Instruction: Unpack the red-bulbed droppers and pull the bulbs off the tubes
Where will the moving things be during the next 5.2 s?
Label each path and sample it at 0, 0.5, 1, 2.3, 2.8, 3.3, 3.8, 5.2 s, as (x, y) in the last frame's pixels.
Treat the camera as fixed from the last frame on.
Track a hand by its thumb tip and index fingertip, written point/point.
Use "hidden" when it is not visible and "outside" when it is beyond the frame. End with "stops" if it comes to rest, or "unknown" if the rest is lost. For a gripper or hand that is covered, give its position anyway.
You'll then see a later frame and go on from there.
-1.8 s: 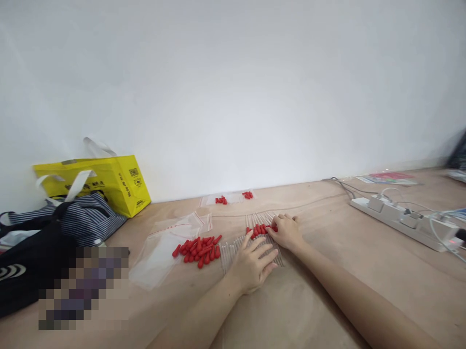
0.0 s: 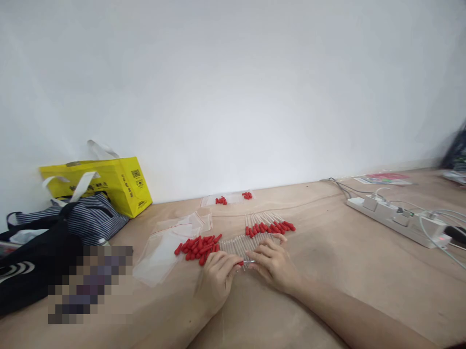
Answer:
red rubber bulb: (240, 264) (240, 271) (238, 272) (168, 248) hidden hidden hidden hidden
clear dropper tube: (250, 262) (247, 270) (244, 271) (278, 245) (282, 252) (282, 252) (282, 252) hidden
red rubber bulb: hidden hidden hidden hidden (275, 223) (270, 222) (248, 270) (278, 228)
clear dropper tube: hidden hidden hidden hidden (266, 218) (259, 216) (239, 270) (233, 248)
left hand: (237, 264)/(242, 264) (238, 268)/(236, 276) (227, 270)/(235, 278) (179, 241)/(175, 247) (178, 234)/(177, 234) (212, 246)/(214, 244) (235, 270)/(237, 273) (234, 244)/(233, 233)
right hand: (251, 262)/(247, 255) (253, 268)/(247, 270) (255, 268)/(250, 270) (275, 235)/(274, 240) (270, 223)/(275, 226) (268, 223)/(268, 226) (244, 270)/(242, 266) (277, 228)/(276, 235)

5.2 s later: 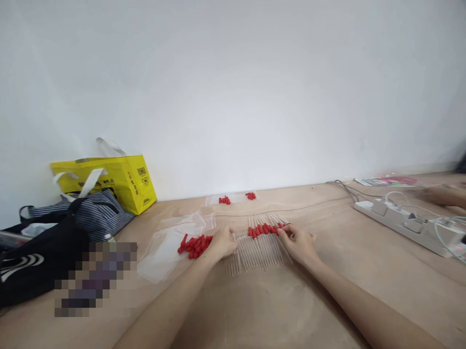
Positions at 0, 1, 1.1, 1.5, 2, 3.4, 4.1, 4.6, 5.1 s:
red rubber bulb: (282, 230) (189, 234) (174, 240) (175, 248) hidden hidden hidden hidden hidden
red rubber bulb: hidden hidden hidden (289, 224) (282, 223) (266, 251) (260, 251) (190, 246) (178, 251)
clear dropper tube: hidden hidden hidden (278, 218) (268, 217) (234, 247) (236, 250) stops
left hand: (237, 244)/(236, 233) (194, 236)/(195, 233) (177, 241)/(178, 237) (176, 241)/(177, 244) (193, 240)/(192, 237) (229, 240)/(232, 244) (251, 246)/(250, 240) (199, 245)/(199, 240) (183, 255)/(179, 248)
right hand: (281, 230)/(280, 236) (277, 228)/(273, 232) (285, 221)/(282, 225) (282, 220)/(286, 224) (277, 220)/(278, 224) (265, 252)/(262, 255) (260, 252)/(257, 250) (262, 252)/(259, 243) (292, 223)/(290, 223)

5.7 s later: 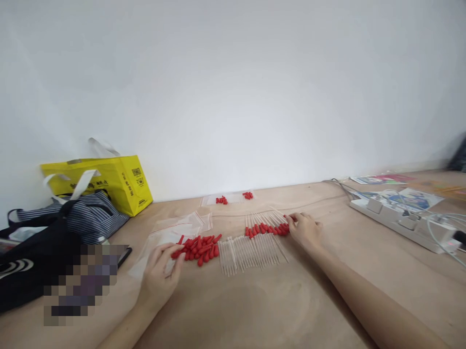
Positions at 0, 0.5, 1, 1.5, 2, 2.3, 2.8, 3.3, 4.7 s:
red rubber bulb: (293, 222) (250, 261) (247, 270) (250, 272) (275, 236) (283, 237) (281, 244) stops
clear dropper tube: (280, 215) (240, 264) (240, 270) (243, 272) (227, 250) (228, 245) (230, 254) (232, 255) hidden
red rubber bulb: hidden hidden hidden hidden hidden hidden (295, 227) (290, 228) (247, 273)
clear dropper tube: hidden hidden hidden hidden hidden hidden hidden (279, 220) (240, 273)
left hand: (181, 254)/(182, 249) (241, 263)/(246, 259) (241, 268)/(240, 273) (244, 268)/(243, 273) (224, 248)/(228, 252) (222, 238)/(228, 236) (225, 241)/(226, 243) (223, 237)/(227, 236) (233, 273)/(235, 275)
right hand: (288, 218)/(288, 221) (250, 263)/(245, 262) (249, 271)/(251, 275) (251, 274)/(255, 282) (274, 239)/(274, 245) (282, 236)/(285, 244) (290, 225)/(290, 230) (286, 227)/(287, 232) (249, 273)/(251, 277)

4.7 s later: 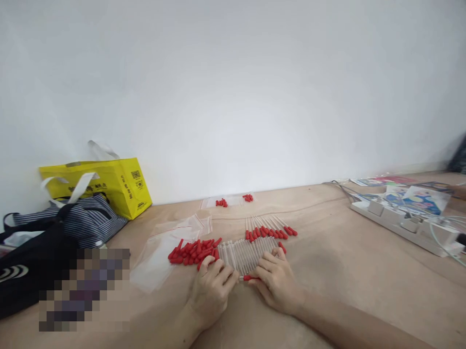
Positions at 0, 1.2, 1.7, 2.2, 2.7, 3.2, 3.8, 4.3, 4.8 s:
red rubber bulb: (248, 277) (287, 236) (286, 244) hidden hidden hidden hidden hidden hidden
clear dropper tube: (241, 278) (235, 240) (240, 251) hidden hidden hidden hidden hidden hidden
red rubber bulb: hidden hidden (302, 226) (293, 230) (293, 223) (250, 275) (247, 286) (268, 245) (286, 236)
clear dropper tube: hidden hidden hidden hidden hidden (240, 277) (239, 285) (236, 266) (246, 255)
left hand: (234, 278)/(236, 280) (229, 240)/(234, 243) (243, 242)/(243, 239) unknown
right hand: (250, 278)/(253, 282) (287, 234)/(287, 240) (297, 226)/(296, 230) (287, 227)/(291, 234) (289, 222)/(289, 229) (251, 277)/(250, 278) (253, 289)/(253, 292) (273, 248)/(270, 250) (284, 233)/(287, 240)

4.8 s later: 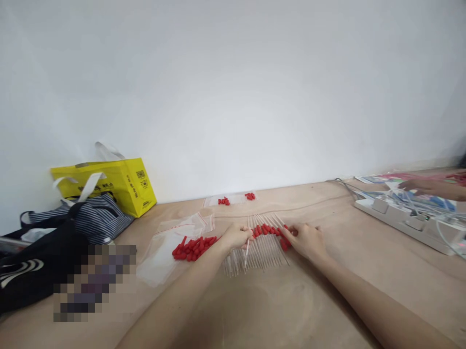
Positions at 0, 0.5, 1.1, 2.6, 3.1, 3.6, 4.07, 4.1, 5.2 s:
red rubber bulb: hidden hidden (284, 229) (251, 285) (283, 233) (296, 228) hidden hidden hidden
clear dropper tube: hidden hidden (270, 219) (244, 284) (229, 253) (249, 251) (250, 254) (250, 254) hidden
red rubber bulb: hidden hidden hidden (293, 228) (294, 227) (296, 226) (297, 226) (297, 225) (242, 282)
clear dropper tube: hidden hidden hidden (282, 220) (282, 220) (282, 220) (283, 220) (283, 220) (236, 281)
left hand: (251, 234)/(254, 239) (247, 241)/(249, 236) (239, 246)/(241, 239) (239, 282)/(239, 286) (224, 250)/(229, 254) (253, 243)/(252, 247) (252, 238)/(250, 237) (251, 237)/(249, 236) (237, 277)/(235, 282)
right hand: (285, 230)/(288, 237) (283, 226)/(289, 236) (278, 227)/(280, 232) (256, 288)/(255, 292) (282, 233)/(282, 236) (290, 225)/(293, 230) (290, 225)/(293, 232) (290, 224)/(292, 230) (250, 285)/(250, 288)

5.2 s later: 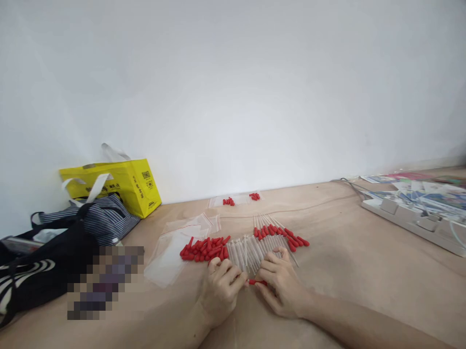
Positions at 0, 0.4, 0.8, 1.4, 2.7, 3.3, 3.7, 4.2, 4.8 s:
red rubber bulb: (253, 282) (273, 239) (303, 228) hidden hidden hidden hidden hidden hidden
clear dropper tube: (247, 281) (242, 261) (251, 234) (261, 250) hidden hidden hidden hidden hidden
red rubber bulb: hidden hidden hidden (293, 226) (264, 279) (298, 225) (293, 224) hidden hidden
clear dropper tube: hidden hidden hidden (279, 220) (257, 278) (257, 240) (267, 250) (268, 252) hidden
left hand: (247, 277)/(244, 282) (234, 260)/(240, 264) (251, 227)/(251, 221) (263, 239)/(263, 239) (244, 275)/(248, 280) (253, 238)/(257, 238) (269, 248)/(270, 239) (271, 245)/(269, 239) (244, 254)/(246, 258)
right hand: (260, 285)/(260, 288) (279, 245)/(276, 247) (298, 226)/(300, 230) (288, 227)/(290, 230) (266, 276)/(267, 280) (295, 218)/(296, 224) (286, 223)/(289, 227) (282, 223)/(285, 226) (278, 226)/(279, 227)

